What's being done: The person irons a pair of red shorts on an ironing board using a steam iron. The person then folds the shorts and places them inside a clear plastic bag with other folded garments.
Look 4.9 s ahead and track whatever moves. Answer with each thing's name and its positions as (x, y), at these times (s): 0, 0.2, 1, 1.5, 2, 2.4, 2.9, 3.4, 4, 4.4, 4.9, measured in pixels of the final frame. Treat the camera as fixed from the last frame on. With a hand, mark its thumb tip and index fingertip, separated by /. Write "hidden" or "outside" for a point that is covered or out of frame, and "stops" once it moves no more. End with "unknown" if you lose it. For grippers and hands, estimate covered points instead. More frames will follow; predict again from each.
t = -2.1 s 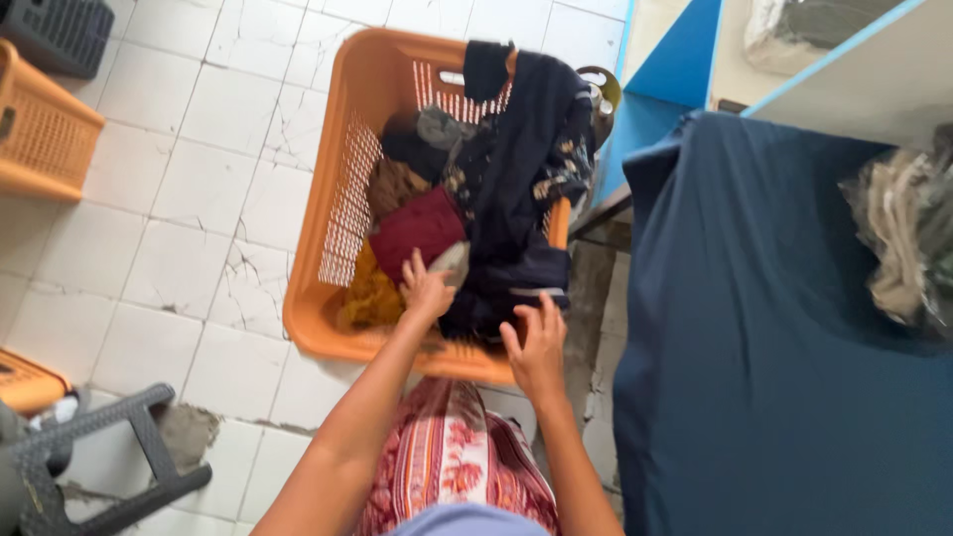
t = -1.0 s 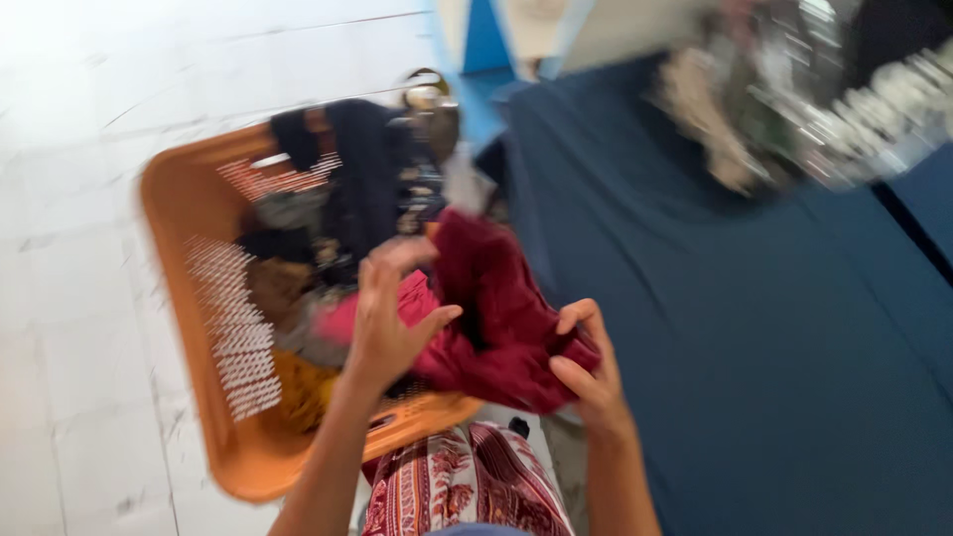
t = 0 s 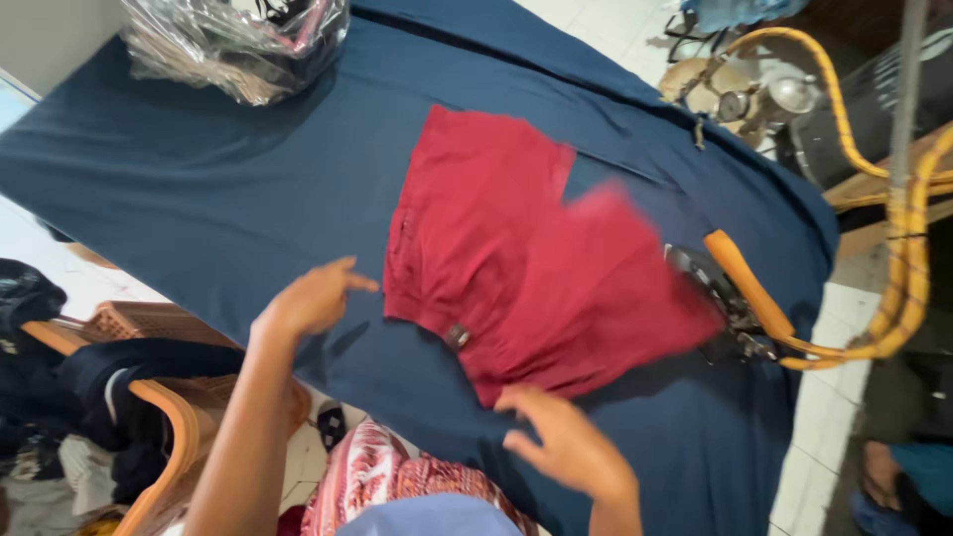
steam iron with orange handle: (730, 298) (730, 298) (728, 298) (635, 328) (571, 326) (557, 340) (559, 336) (567, 320) (564, 316) (575, 318) (567, 298)
left hand: (343, 293)/(382, 285) (400, 288)/(371, 258) (502, 356)/(497, 296) (459, 381)/(465, 308) (444, 370)/(431, 287) (461, 315)/(429, 259) (458, 315)/(432, 261) (443, 303)/(412, 248) (435, 303)/(412, 252) (438, 304)/(418, 255) (431, 308)/(429, 263)
right hand: (514, 437)/(502, 398) (557, 386)/(562, 357) (745, 296)/(778, 289) (658, 332)/(680, 318) (581, 325)/(600, 322) (569, 336)/(591, 330) (584, 323)/(603, 318) (598, 315)/(617, 318) (596, 315)/(617, 318) (597, 324)/(620, 326) (596, 313)/(617, 320)

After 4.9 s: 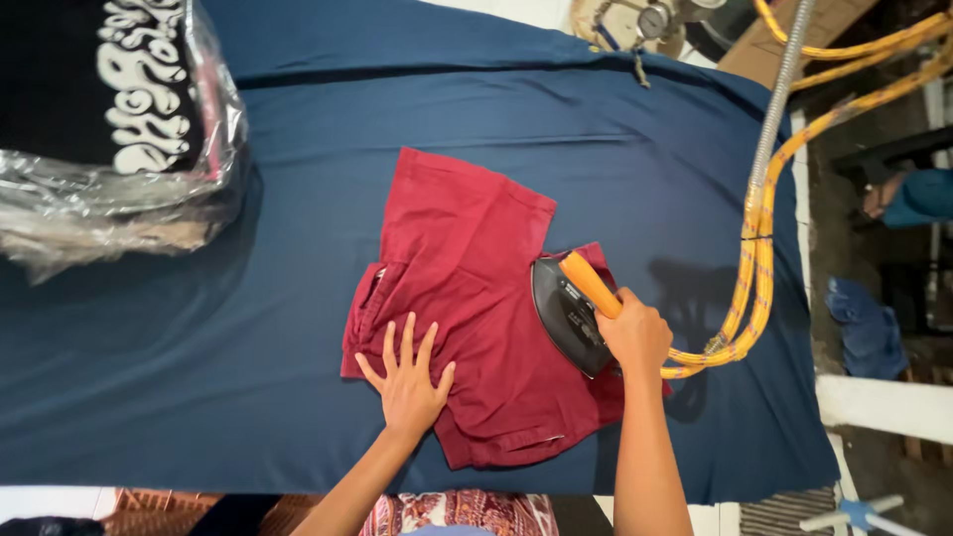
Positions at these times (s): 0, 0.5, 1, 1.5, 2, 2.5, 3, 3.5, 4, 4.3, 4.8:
steam iron with orange handle: (578, 310) (582, 332) (595, 305) (568, 362) (559, 352) (523, 333) (520, 394) (482, 353) (486, 364) (522, 395) (546, 291)
left hand: (453, 364)/(433, 324) (457, 372)/(443, 330) (454, 362)/(437, 321) (437, 375)/(418, 346) (453, 396)/(407, 406) (436, 393)/(414, 414) (332, 313)/(286, 323) (338, 306)/(294, 325) (428, 422)/(373, 402) (427, 429)/(374, 403) (416, 391)/(396, 373)
right hand: (600, 304)/(618, 301) (604, 327)/(622, 315) (617, 297)/(641, 275) (582, 347)/(577, 333) (569, 339)/(557, 324) (513, 320)/(530, 291) (518, 397)/(500, 373) (485, 341)/(465, 322) (490, 342)/(482, 323) (537, 379)/(511, 372) (562, 269)/(555, 247)

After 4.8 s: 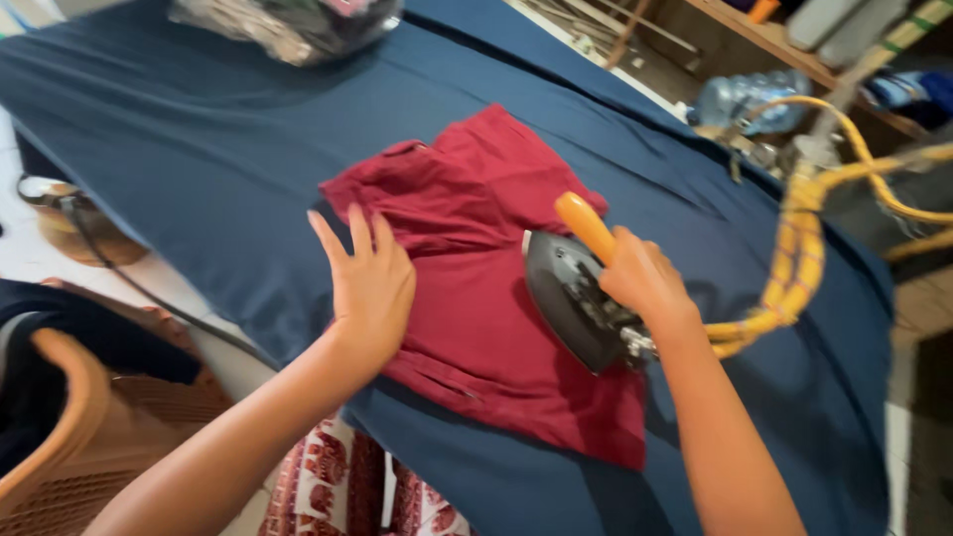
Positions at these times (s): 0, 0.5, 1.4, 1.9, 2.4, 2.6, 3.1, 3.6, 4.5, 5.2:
steam iron with orange handle: (581, 290) (613, 364) (555, 354) (467, 310) (473, 315) (456, 309) (564, 354) (579, 383) (614, 289) (571, 381)
left hand: (388, 284)/(383, 250) (489, 287)/(485, 238) (402, 271)/(410, 235) (380, 247)/(396, 225) (392, 246)/(400, 218) (380, 255)/(382, 224) (387, 254)/(383, 215) (387, 240)/(379, 195) (582, 465)/(578, 435) (416, 372)/(408, 357)
right hand: (610, 267)/(612, 244) (649, 351)/(648, 311) (585, 333)/(582, 294) (485, 294)/(454, 266) (492, 282)/(509, 261) (474, 274)/(476, 243) (593, 318)/(595, 283) (602, 360)/(580, 327) (645, 260)/(652, 242) (586, 359)/(578, 325)

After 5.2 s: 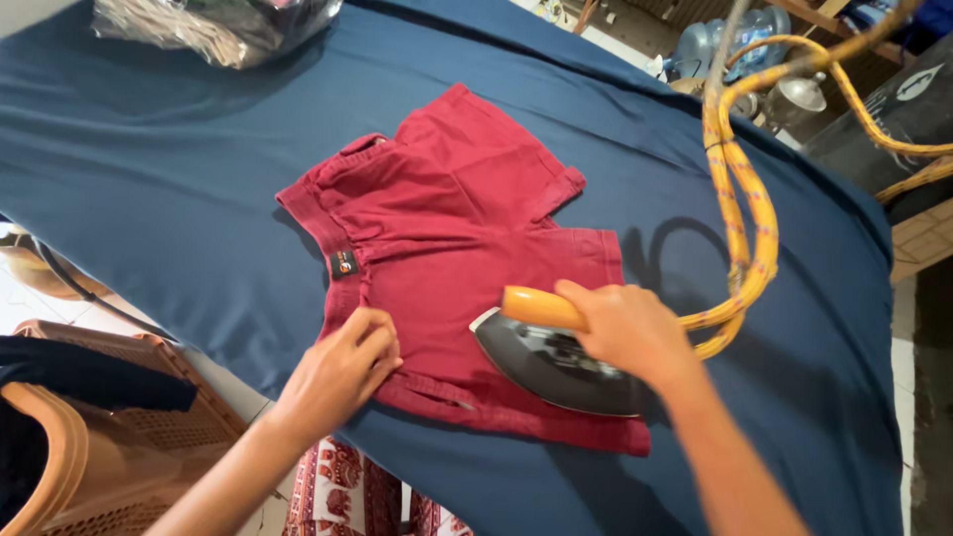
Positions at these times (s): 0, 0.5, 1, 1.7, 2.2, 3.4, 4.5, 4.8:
red shorts: (462, 261) (462, 261) (462, 261) (462, 261) (462, 261) (424, 295) (486, 250) (475, 327)
steam iron with orange handle: (558, 354) (435, 311) (475, 331) (588, 328) (717, 307) (757, 337) stops
left hand: (398, 363)/(388, 349) (336, 260)/(307, 223) (372, 271)/(349, 226) (378, 286)/(364, 229) (365, 270)/(301, 208) (375, 185)/(354, 175) (391, 230)/(412, 209) (353, 346)/(357, 309)
right hand: (574, 327)/(562, 293) (452, 252)/(441, 234) (523, 302)/(516, 280) (624, 276)/(625, 266) (703, 266)/(737, 208) (484, 295)/(494, 228) (686, 267)/(668, 254) (669, 417)/(647, 396)

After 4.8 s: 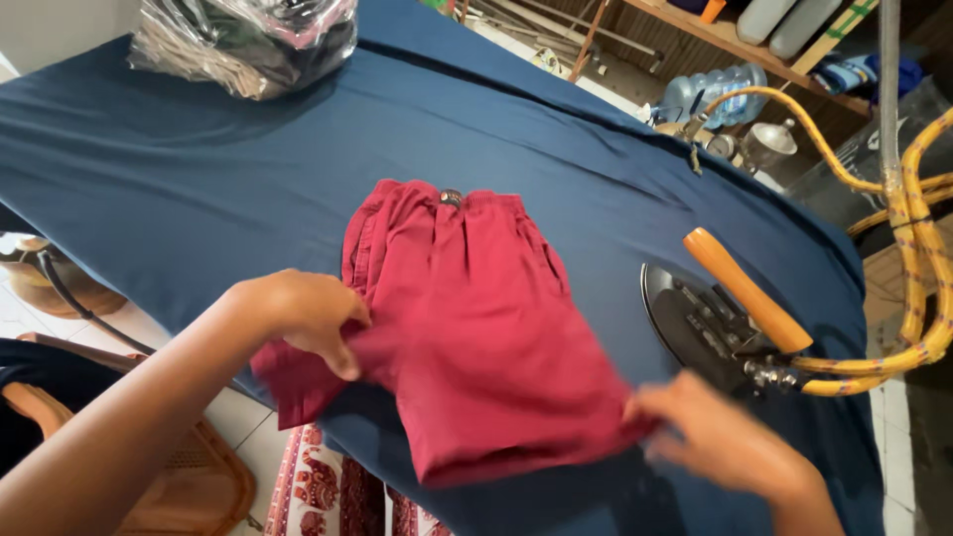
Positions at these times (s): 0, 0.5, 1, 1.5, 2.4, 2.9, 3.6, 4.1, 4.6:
red shorts: (462, 328) (449, 333) (463, 303) stops
steam iron with orange handle: (715, 325) (715, 325) (715, 325) (701, 328) (559, 250) (543, 328) (524, 348) (508, 268) (535, 354)
left hand: (348, 354)/(353, 320) (520, 251)/(527, 186) (587, 261)/(567, 186) (487, 226)/(475, 199) (495, 300)/(487, 203) (444, 377)/(440, 268) (418, 341)/(406, 301) (427, 270)/(434, 268) (441, 259)/(453, 217)
right hand: (650, 419)/(628, 399) (590, 353)/(605, 327) (653, 319)/(695, 285) (708, 302)/(742, 297) (589, 226)/(596, 223) (567, 305)/(569, 274) (544, 314)/(531, 286) (533, 230)/(539, 206) (576, 325)/(584, 297)

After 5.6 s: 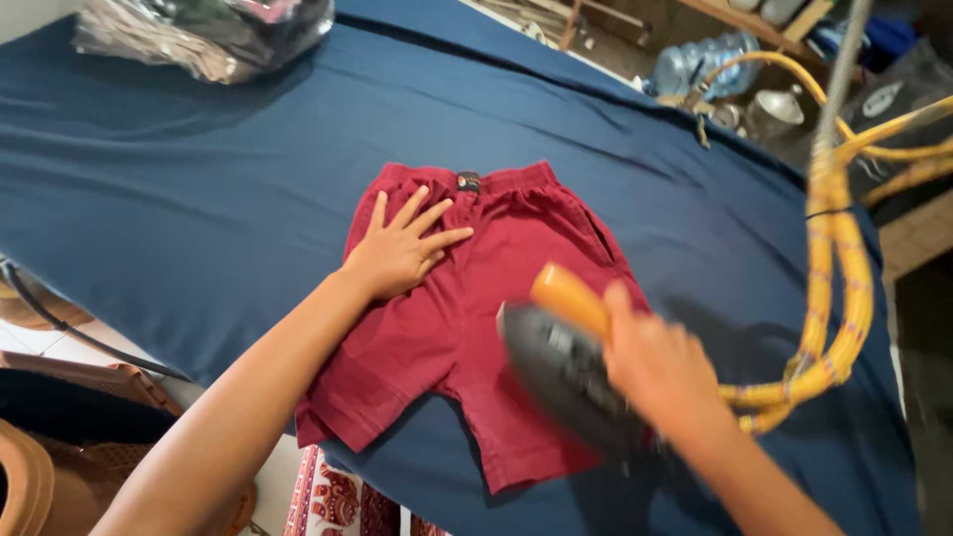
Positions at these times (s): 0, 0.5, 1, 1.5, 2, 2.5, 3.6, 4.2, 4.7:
steam iron with orange handle: (573, 369) (570, 337) (585, 333) (541, 329) (531, 266) (547, 416) (535, 309) (525, 386) (588, 277)
left hand: (442, 260)/(467, 231) (434, 258)/(461, 230) (439, 259)/(463, 233) (436, 258)/(448, 211) (426, 247)/(432, 190) (418, 246)/(433, 216) stops
right hand: (611, 337)/(619, 309) (602, 299)/(592, 265) (618, 296)/(627, 271) (564, 304)/(546, 266) (561, 222)/(566, 210) (582, 381)/(573, 343) (571, 261)/(571, 235) (555, 355)/(544, 303) (623, 237)/(629, 229)

